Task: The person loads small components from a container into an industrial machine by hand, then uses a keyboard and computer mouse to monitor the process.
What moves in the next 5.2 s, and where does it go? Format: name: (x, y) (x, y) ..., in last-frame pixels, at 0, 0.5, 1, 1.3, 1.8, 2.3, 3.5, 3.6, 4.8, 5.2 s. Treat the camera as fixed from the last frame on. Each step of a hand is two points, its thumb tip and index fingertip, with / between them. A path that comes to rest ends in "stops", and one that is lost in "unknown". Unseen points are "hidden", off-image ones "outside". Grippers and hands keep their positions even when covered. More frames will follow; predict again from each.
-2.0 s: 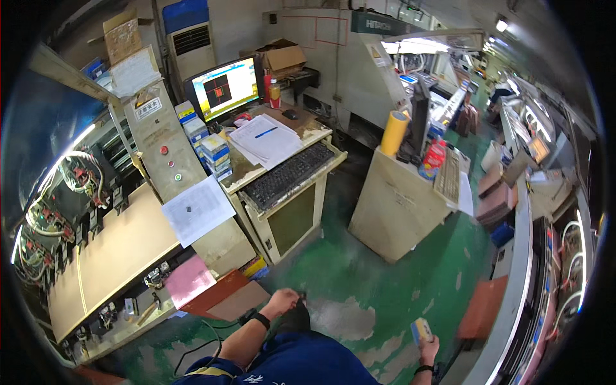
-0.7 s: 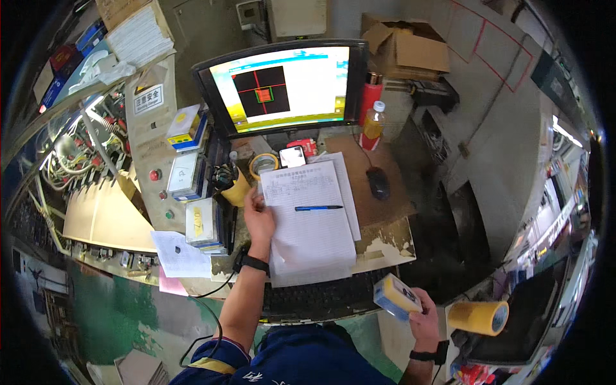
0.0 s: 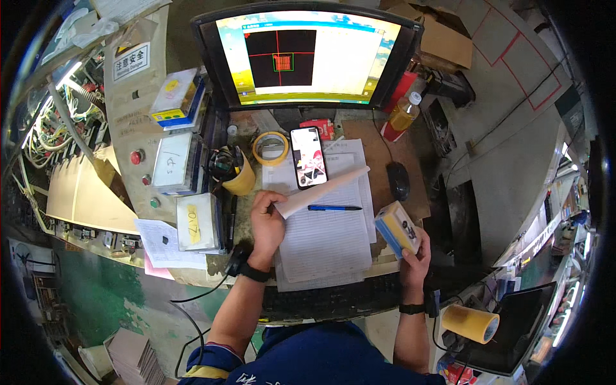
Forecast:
yellow and clear drill bit box: (398, 230) (391, 232) (390, 232) (390, 232) (389, 232) (389, 233) (389, 232) (389, 232) (394, 264) (372, 358)
white printed paper sheet: (320, 204) (322, 204) (321, 205) (321, 205) (321, 205) (321, 206) (322, 205) (322, 206) (341, 221) (341, 221)
left hand: (276, 211)/(283, 201) (278, 209)/(283, 201) (280, 210)/(285, 201) (279, 210)/(285, 201) (279, 209)/(285, 200) (277, 210)/(285, 201) (277, 209)/(284, 201) (276, 209)/(285, 201) (265, 190)/(262, 179) (341, 273)/(335, 260)
right hand: (406, 251)/(416, 228) (391, 254)/(410, 230) (391, 254)/(409, 229) (392, 253)/(409, 229) (392, 254)/(409, 229) (392, 254)/(409, 229) (391, 253)/(409, 230) (392, 253)/(409, 230) (388, 286)/(411, 265) (366, 373)/(384, 354)

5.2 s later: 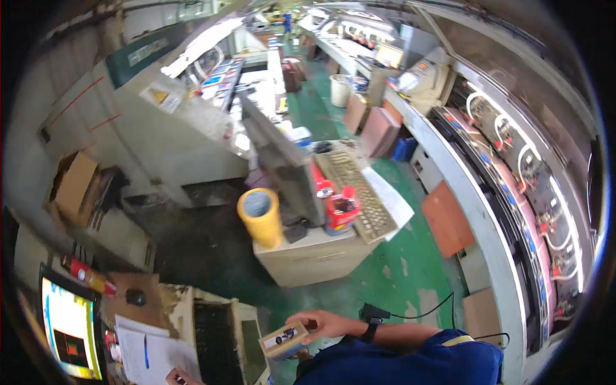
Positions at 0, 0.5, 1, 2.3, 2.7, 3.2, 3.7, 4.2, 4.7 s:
yellow and clear drill bit box: (285, 340) (418, 278) (435, 193) (356, 97) (342, 85) (318, 70) (319, 58) (321, 47) (322, 42)
left hand: (179, 369)/(174, 369) (383, 280)/(379, 284) (366, 326)/(362, 326) (345, 105)/(348, 110) (336, 87)/(339, 90) (314, 70)/(316, 73) (315, 55)/(318, 57) (319, 47)/(320, 50) (321, 41)/(324, 44)
right hand: (305, 344)/(286, 324) (426, 281)/(420, 269) (441, 198)/(438, 187) (362, 96)/(359, 94) (346, 81)/(345, 79) (323, 67)/(322, 67) (327, 52)/(329, 51) (323, 47)/(326, 47) (324, 43)/(327, 44)

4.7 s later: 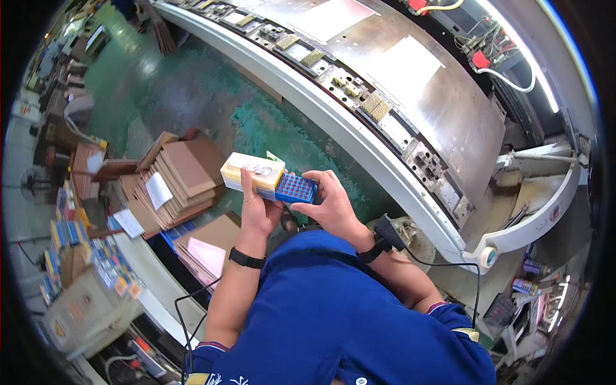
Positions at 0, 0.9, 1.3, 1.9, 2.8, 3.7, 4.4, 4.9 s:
yellow and clear drill bit box: (253, 175) (275, 63) (270, 58) (272, 53) (296, 45) (307, 44) (295, 53) (295, 52)
blue drill bit tray: (295, 189) (300, 81) (294, 75) (290, 72) (308, 68) (321, 66) (306, 76) (306, 76)
left hand: (240, 170)/(272, 164) (272, 51)/(282, 68) (263, 48)/(278, 61) (263, 40)/(281, 60) (293, 32)/(303, 51) (308, 32)/(309, 49) (299, 42)/(300, 59) (295, 40)/(298, 57)
right hand: (296, 206)/(304, 178) (315, 77)/(314, 79) (318, 56)/(316, 57) (329, 59)/(326, 60) (374, 105)/(376, 106) (333, 72)/(330, 73) (374, 109)/(376, 111) (371, 106)/(372, 106)

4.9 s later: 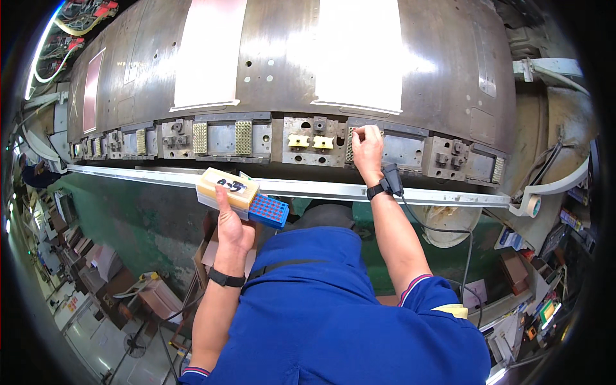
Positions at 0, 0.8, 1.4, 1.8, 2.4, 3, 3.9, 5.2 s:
yellow and clear drill bit box: (227, 192) (231, 187) (225, 189) (221, 190) (162, 200) (130, 203) (114, 159) (115, 158)
blue drill bit tray: (269, 210) (274, 206) (266, 208) (261, 209) (193, 213) (151, 216) (131, 175) (132, 175)
right hand: (356, 133)/(358, 133) (290, 206)/(288, 205) (360, 133)/(362, 132) (355, 137)/(357, 136) (205, 215)/(206, 214) (201, 145)/(202, 147) (212, 126)/(213, 126) (216, 125)/(219, 125)

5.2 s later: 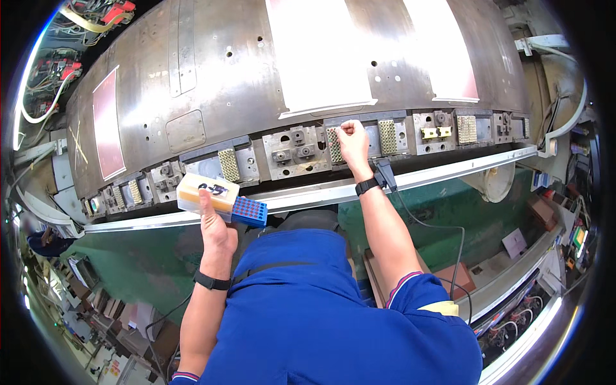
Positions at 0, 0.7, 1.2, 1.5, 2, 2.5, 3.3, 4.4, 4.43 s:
yellow and clear drill bit box: (208, 195) (208, 191) (215, 183) (216, 187) (211, 194) (193, 208) (145, 278) (86, 224) (85, 223)
blue drill bit tray: (249, 212) (251, 207) (257, 205) (257, 208) (251, 213) (231, 224) (160, 276) (97, 234) (96, 233)
left hand: (200, 191)/(214, 183) (196, 189)/(215, 180) (205, 184)/(224, 174) (206, 186)/(225, 177) (199, 191)/(221, 184) (179, 210)/(201, 197) (136, 281)/(146, 268) (80, 224)/(91, 217) (79, 223)/(90, 217)
right hand: (339, 129)/(341, 129) (329, 136)/(332, 136) (271, 196)/(270, 194) (326, 139)/(324, 140) (336, 137)/(338, 136) (297, 157)/(300, 158) (148, 245)/(150, 244) (123, 187)/(123, 186) (124, 187)/(124, 186)

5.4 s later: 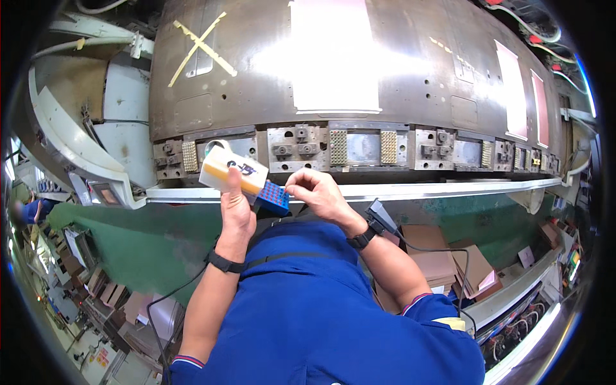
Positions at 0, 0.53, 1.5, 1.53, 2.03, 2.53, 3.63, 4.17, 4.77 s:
yellow and clear drill bit box: (234, 172) (226, 181) (220, 182) (219, 182) (220, 176) (228, 174) (221, 185) (245, 170) (349, 232)
blue drill bit tray: (273, 197) (263, 205) (254, 206) (253, 207) (256, 200) (264, 201) (256, 210) (274, 200) hidden
left hand: (230, 169)/(238, 160) (218, 177)/(232, 171) (211, 178)/(226, 173) (211, 178)/(226, 173) (214, 170)/(228, 166) (225, 168)/(236, 164) (215, 180)/(228, 176) (224, 166)/(264, 160) (349, 225)/(351, 217)
right hand: (289, 190)/(288, 188) (340, 134)/(344, 134) (340, 139)/(341, 137) (340, 138)/(341, 137) (321, 153)/(324, 153) (289, 185)/(287, 184) (340, 140)/(342, 139) (288, 212)/(298, 161) (341, 271)/(366, 255)

